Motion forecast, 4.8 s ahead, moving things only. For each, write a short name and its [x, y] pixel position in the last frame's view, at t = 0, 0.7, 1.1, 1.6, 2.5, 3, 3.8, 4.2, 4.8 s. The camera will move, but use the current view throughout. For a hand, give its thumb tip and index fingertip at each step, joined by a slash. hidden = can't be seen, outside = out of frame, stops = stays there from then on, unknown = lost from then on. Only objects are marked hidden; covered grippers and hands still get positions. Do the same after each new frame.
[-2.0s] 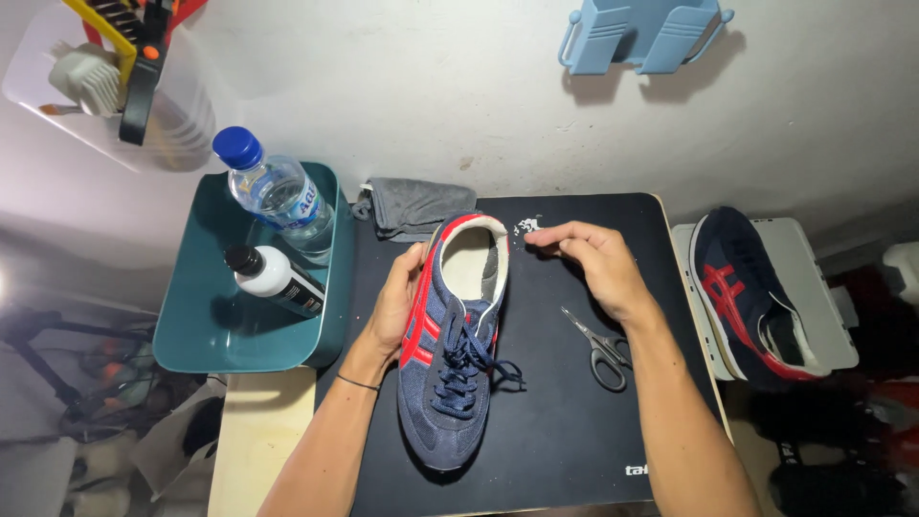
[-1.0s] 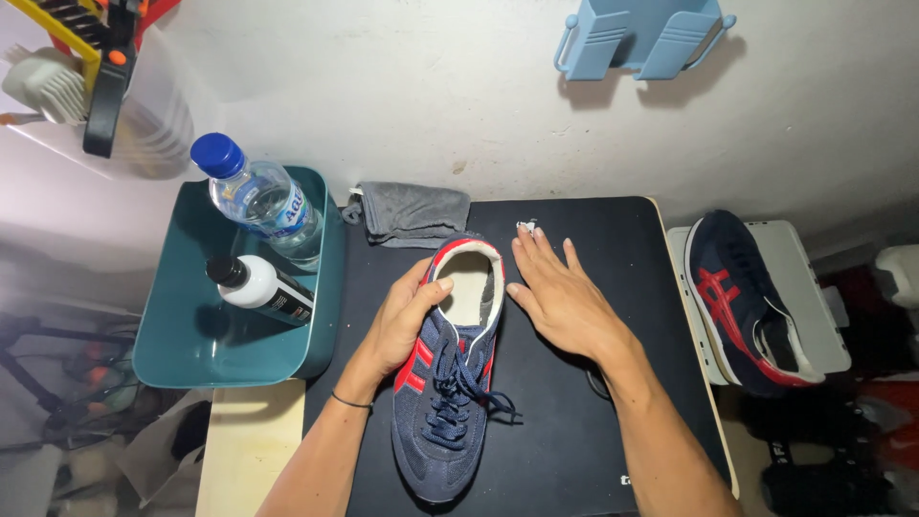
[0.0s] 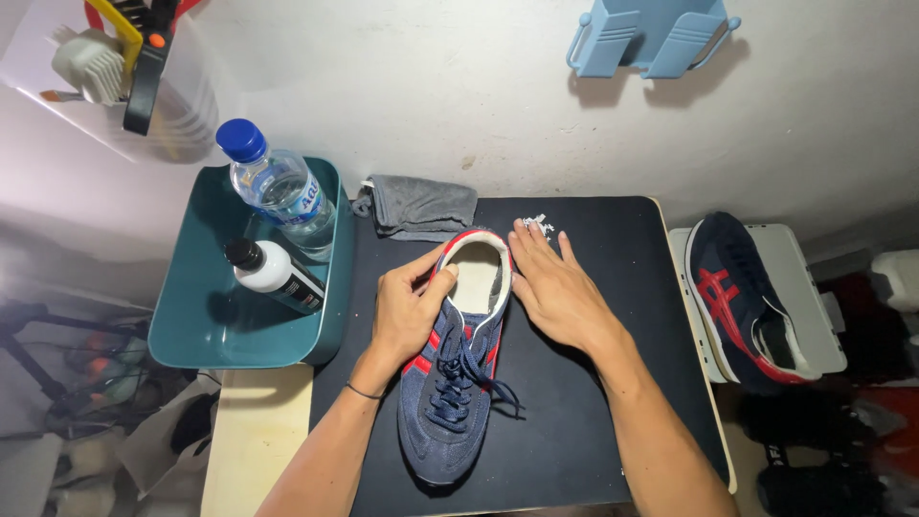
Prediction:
navy sneaker with red stripes: [454, 358] [454, 360] [455, 361] [454, 362] [454, 360] [457, 360] [472, 371] stops
left hand: [456, 271]/[454, 243] [455, 270]/[453, 244] [457, 269]/[455, 244] [456, 268]/[455, 245] [454, 269]/[453, 246] [469, 291]/[459, 249] [463, 293]/[473, 260] [468, 290]/[476, 260] [472, 294]/[474, 261]
right hand: [513, 281]/[509, 239] [511, 285]/[506, 243] [519, 283]/[515, 241] [529, 280]/[526, 243] [547, 262]/[544, 236] [509, 278]/[523, 261] [522, 261]/[525, 248] [524, 259]/[527, 252] [527, 256]/[528, 260]

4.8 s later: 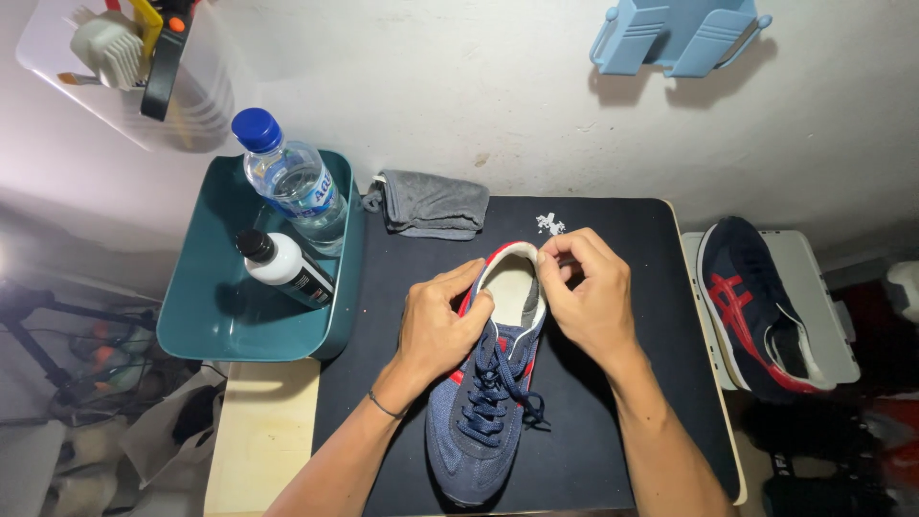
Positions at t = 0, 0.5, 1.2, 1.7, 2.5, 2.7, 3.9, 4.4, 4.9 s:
left hand: [485, 292]/[487, 259] [483, 292]/[488, 261] [487, 293]/[477, 278] [469, 285]/[482, 279] [484, 271]/[487, 276] [485, 274]/[492, 277] [486, 283]/[489, 277] stops
right hand: [541, 254]/[542, 259] [559, 252]/[559, 257] [529, 259]/[526, 244] [538, 253]/[524, 245] [516, 274]/[509, 267] [504, 289]/[501, 286] [498, 287]/[495, 297] [501, 289]/[491, 300] [493, 290]/[493, 299]

